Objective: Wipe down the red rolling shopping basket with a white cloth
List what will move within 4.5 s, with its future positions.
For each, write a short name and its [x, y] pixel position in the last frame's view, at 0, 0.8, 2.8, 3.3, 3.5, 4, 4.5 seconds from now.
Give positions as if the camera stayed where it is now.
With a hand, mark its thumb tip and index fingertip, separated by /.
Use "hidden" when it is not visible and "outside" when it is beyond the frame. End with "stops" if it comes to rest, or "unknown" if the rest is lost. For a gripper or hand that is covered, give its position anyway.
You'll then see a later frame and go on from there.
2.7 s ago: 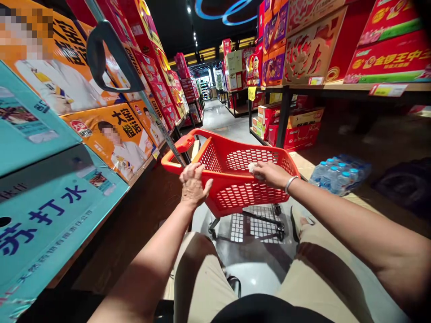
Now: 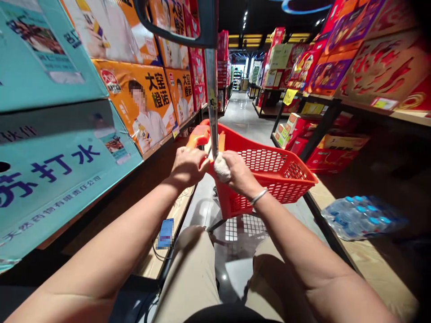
red rolling shopping basket: [256, 170] [252, 172] hidden [239, 168] stops
white cloth: [222, 168] [229, 171] [258, 187] [252, 173] [250, 173] [272, 180] [300, 185]
left hand: [207, 161]/[206, 158] [216, 169]/[210, 161] unknown
right hand: [222, 171]/[219, 151] [228, 175]/[221, 159] [257, 190]/[253, 182] [251, 178]/[247, 167] [253, 180]/[246, 170] [274, 185]/[269, 174] [301, 194]/[295, 181]

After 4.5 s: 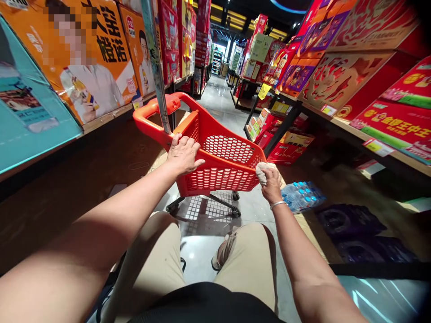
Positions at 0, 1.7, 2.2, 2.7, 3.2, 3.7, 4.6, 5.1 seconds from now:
red rolling shopping basket: [212, 154] [202, 145] [205, 144] [206, 144] [212, 144] [214, 136] [207, 133] [203, 136]
white cloth: [263, 172] [223, 155] [248, 165] [248, 165] [247, 164] [234, 172] [215, 169] [219, 175]
left hand: [202, 160]/[201, 148] [201, 152]/[206, 142] [200, 151]/[205, 142] [201, 152]/[206, 143] [201, 154]/[208, 139] [213, 167]/[223, 155] [205, 163]/[218, 155] [201, 165]/[214, 156]
right hand: [263, 180]/[260, 169] [224, 161]/[219, 157] [247, 172]/[243, 166] unknown

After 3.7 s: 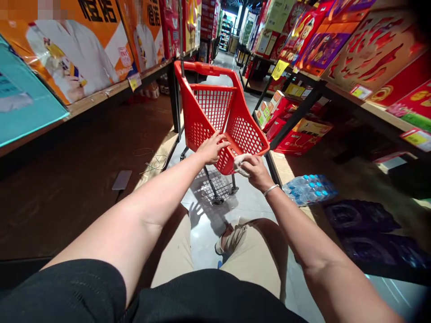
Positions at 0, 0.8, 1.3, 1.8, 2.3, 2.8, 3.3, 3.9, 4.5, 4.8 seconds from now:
red rolling shopping basket: [221, 121] [213, 118] [209, 121] [208, 120] [206, 123] [204, 121] [203, 123] [204, 123] [200, 121] [201, 120]
white cloth: [242, 163] [221, 159] [225, 166] [234, 167] [234, 163] [222, 157] [231, 156] [241, 154] [213, 153] [217, 159]
left hand: [220, 156]/[230, 144] [210, 152]/[225, 143] [206, 154]/[220, 145] [200, 154]/[214, 145] [202, 155]/[214, 146] [200, 154]/[211, 147] [205, 154]/[213, 148] [209, 154]/[214, 148] [201, 171]/[203, 162] [197, 164]/[202, 163]
right hand: [244, 167]/[239, 167] [223, 167]/[215, 159] [227, 171]/[221, 163] [231, 169]/[230, 164] [227, 169]/[233, 159] [219, 164]/[220, 159] [232, 160]/[228, 153] [242, 158]/[240, 155] [218, 161]/[213, 156] [217, 170]/[212, 167]

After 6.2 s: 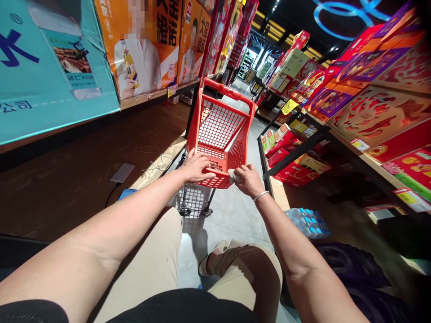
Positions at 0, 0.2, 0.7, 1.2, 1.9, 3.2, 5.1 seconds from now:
red rolling shopping basket: [220, 139] [223, 142] [235, 146] [247, 153] [253, 155] [247, 154] [253, 165]
white cloth: [234, 176] [226, 175] [220, 175] [241, 171] [227, 175] hidden [237, 173]
left hand: [214, 174]/[208, 172] [205, 162]/[205, 160] [206, 176]/[216, 166] [215, 169]/[214, 169] [210, 162]/[210, 166] [204, 160]/[207, 163] [206, 178]/[211, 176]
right hand: [235, 179]/[234, 175] [225, 179]/[226, 174] [218, 180]/[218, 176] [238, 169]/[239, 168] [224, 181]/[220, 178] unknown

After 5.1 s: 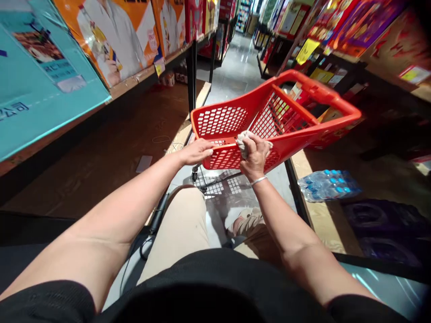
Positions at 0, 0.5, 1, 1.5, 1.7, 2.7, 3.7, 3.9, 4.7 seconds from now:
white cloth: [246, 143] [232, 156] [237, 164] [246, 155] [242, 160] [269, 131] [262, 157] hidden hidden
left hand: [215, 153]/[220, 151] [212, 145]/[211, 151] [209, 139]/[208, 145] [211, 137]/[205, 144] [211, 136]/[204, 144] [218, 141]/[225, 129] [218, 142]/[225, 130] [217, 143]/[225, 131] [211, 140]/[220, 128]
right hand: [245, 151]/[242, 138] [236, 160]/[233, 155] [240, 166]/[236, 164] [246, 160]/[242, 156] [246, 164]/[241, 163] [273, 139]/[268, 128] [264, 159]/[260, 156] unknown

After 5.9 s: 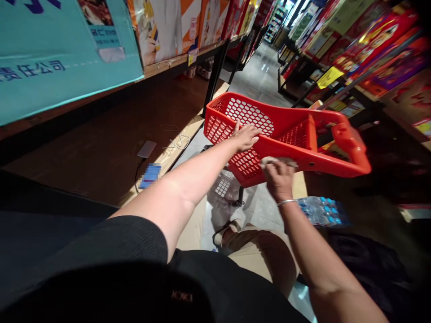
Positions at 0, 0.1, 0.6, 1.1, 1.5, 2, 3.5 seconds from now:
red rolling shopping basket: [279, 139] [272, 139] [275, 142] [269, 144] [279, 142] [271, 142] [260, 142]
white cloth: [273, 164] [257, 172] [281, 162] [346, 169] [289, 153] [335, 174] [296, 162]
left hand: [257, 139]/[261, 135] [257, 139]/[261, 135] [256, 141]/[260, 132] [247, 145]/[255, 133] [269, 155]/[281, 143] [267, 145]/[274, 138] [266, 134]/[258, 140]
right hand: [263, 176]/[257, 172] [259, 178]/[253, 175] [277, 170]/[275, 163] [329, 172]/[337, 161] [286, 157]/[288, 150] [326, 179]/[324, 166] [298, 176]/[292, 162]

